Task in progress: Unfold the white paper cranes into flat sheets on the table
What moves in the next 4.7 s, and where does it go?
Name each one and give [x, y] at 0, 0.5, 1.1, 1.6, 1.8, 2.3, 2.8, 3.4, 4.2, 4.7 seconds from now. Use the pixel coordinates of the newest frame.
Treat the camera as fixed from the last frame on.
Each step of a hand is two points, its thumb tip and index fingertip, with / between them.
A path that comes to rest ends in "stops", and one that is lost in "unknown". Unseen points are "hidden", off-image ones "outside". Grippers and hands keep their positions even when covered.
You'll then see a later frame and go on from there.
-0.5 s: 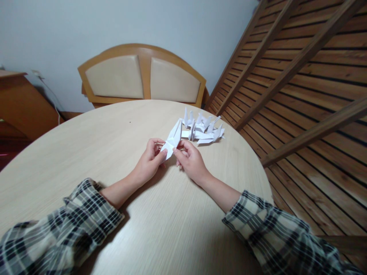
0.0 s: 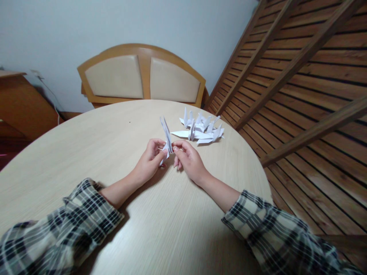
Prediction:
white paper crane: [167, 143] [168, 141] [168, 141] [169, 143] [169, 143] [170, 144] [171, 148] [169, 151] stops
left hand: [168, 151]/[165, 146] [167, 151]/[169, 148] [166, 147]/[167, 153] [167, 147]/[166, 155] [168, 148]/[168, 154] [170, 149]/[171, 152] [170, 151]/[169, 160] [167, 154]/[169, 161] [163, 150]/[170, 155] [168, 149]/[166, 160]
right hand: [172, 148]/[171, 148] [169, 150]/[171, 148] [170, 152]/[169, 148] [173, 148]/[179, 140] [173, 148]/[178, 139] [169, 151]/[171, 152] [175, 150]/[167, 145] [176, 151]/[167, 150] [176, 153]/[169, 156] [174, 154]/[168, 159]

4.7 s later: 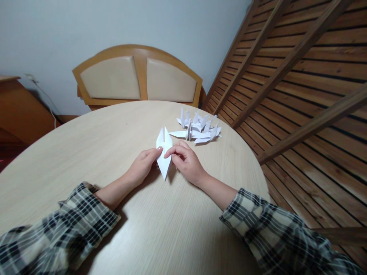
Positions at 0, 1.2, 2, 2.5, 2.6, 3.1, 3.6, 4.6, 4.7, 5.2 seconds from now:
white paper crane: [164, 152] [168, 152] [168, 152] [169, 151] [168, 151] [168, 152] [172, 160] [170, 158] [170, 157] [172, 154]
left hand: [165, 149]/[163, 160] [168, 153]/[165, 164] [166, 151]/[163, 163] [166, 151]/[163, 162] [166, 151]/[162, 162] [167, 152]/[162, 164] [171, 158]/[165, 169] [167, 154]/[165, 163] [166, 153]/[165, 162] [168, 153]/[166, 158]
right hand: [171, 154]/[165, 159] [165, 150]/[169, 160] [169, 146]/[173, 157] [169, 145]/[173, 155] [170, 145]/[176, 156] [172, 144]/[179, 156] [172, 145]/[175, 156] [170, 143]/[172, 149] [167, 147]/[167, 149] [170, 145]/[170, 151]

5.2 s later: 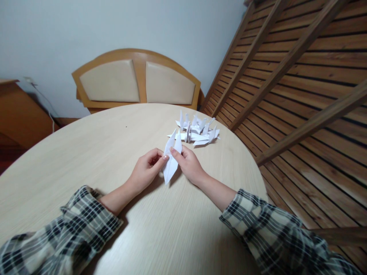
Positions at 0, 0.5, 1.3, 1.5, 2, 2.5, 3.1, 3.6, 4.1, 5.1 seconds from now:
white paper crane: [172, 157] [174, 160] [175, 168] [176, 169] stops
left hand: [168, 157]/[166, 162] [175, 166]/[167, 171] [166, 154]/[164, 159] [166, 155]/[164, 160] [162, 156]/[163, 151] [163, 156]/[158, 151] [163, 156]/[158, 153] [165, 155]/[161, 155] [165, 155]/[161, 154] [161, 153]/[160, 156]
right hand: [170, 148]/[170, 155] [169, 148]/[169, 155] [164, 157]/[166, 161] [164, 157]/[167, 162] [163, 158]/[165, 163] [163, 159]/[164, 163] [163, 160]/[163, 163] [163, 157]/[163, 161] stops

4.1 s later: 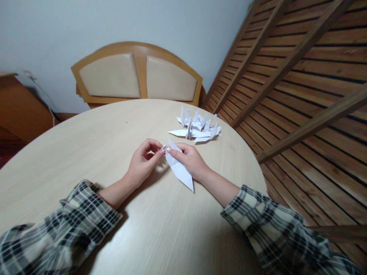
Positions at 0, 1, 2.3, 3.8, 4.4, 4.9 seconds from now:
white paper crane: [178, 167] [178, 166] [175, 165] [171, 152] [172, 145] [165, 144]
left hand: [165, 151]/[162, 149] [162, 148]/[160, 152] [163, 147]/[160, 159] [159, 142]/[156, 158] [169, 152]/[168, 160] [158, 142]/[159, 152]
right hand: [166, 150]/[164, 153] [165, 151]/[165, 154] [163, 155]/[166, 159] [168, 147]/[168, 151] [175, 141]/[176, 152] [170, 146]/[161, 145]

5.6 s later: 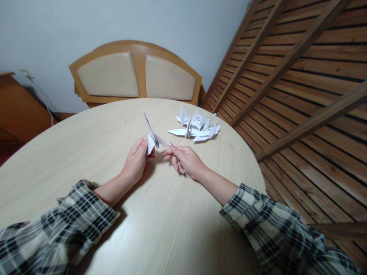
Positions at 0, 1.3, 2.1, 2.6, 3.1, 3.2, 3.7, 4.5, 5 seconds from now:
white paper crane: [154, 141] [170, 152] stops
left hand: [150, 138]/[151, 148] [162, 149]/[161, 158] [160, 144]/[160, 157] [159, 144]/[160, 155] [159, 144]/[161, 155] [159, 144]/[161, 156] [159, 144]/[158, 156] stops
right hand: [169, 143]/[161, 156] [181, 132]/[182, 147] [184, 131]/[186, 146] [184, 130]/[185, 144] [185, 129]/[187, 143] stops

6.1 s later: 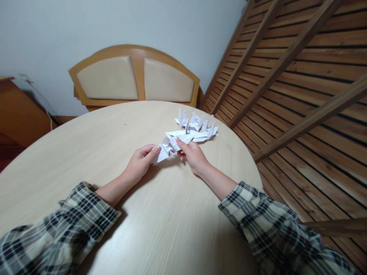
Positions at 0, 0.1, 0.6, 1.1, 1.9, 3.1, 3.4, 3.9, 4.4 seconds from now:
white paper crane: [168, 148] [168, 148] [170, 148] [170, 149] [170, 154] [200, 146] stops
left hand: [162, 149]/[163, 157] [162, 148]/[162, 156] [161, 148]/[162, 155] [162, 148]/[164, 154] [161, 152]/[162, 159] [144, 141]/[138, 158] [140, 147]/[129, 161] [148, 169]/[147, 148] [152, 175]/[150, 159]
right hand: [175, 138]/[175, 147] [176, 137]/[175, 146] [177, 138]/[176, 143] [175, 139]/[173, 144] [175, 141]/[176, 148] [209, 142]/[216, 146] [217, 132]/[225, 132] [155, 177]/[155, 149] [154, 184]/[159, 159]

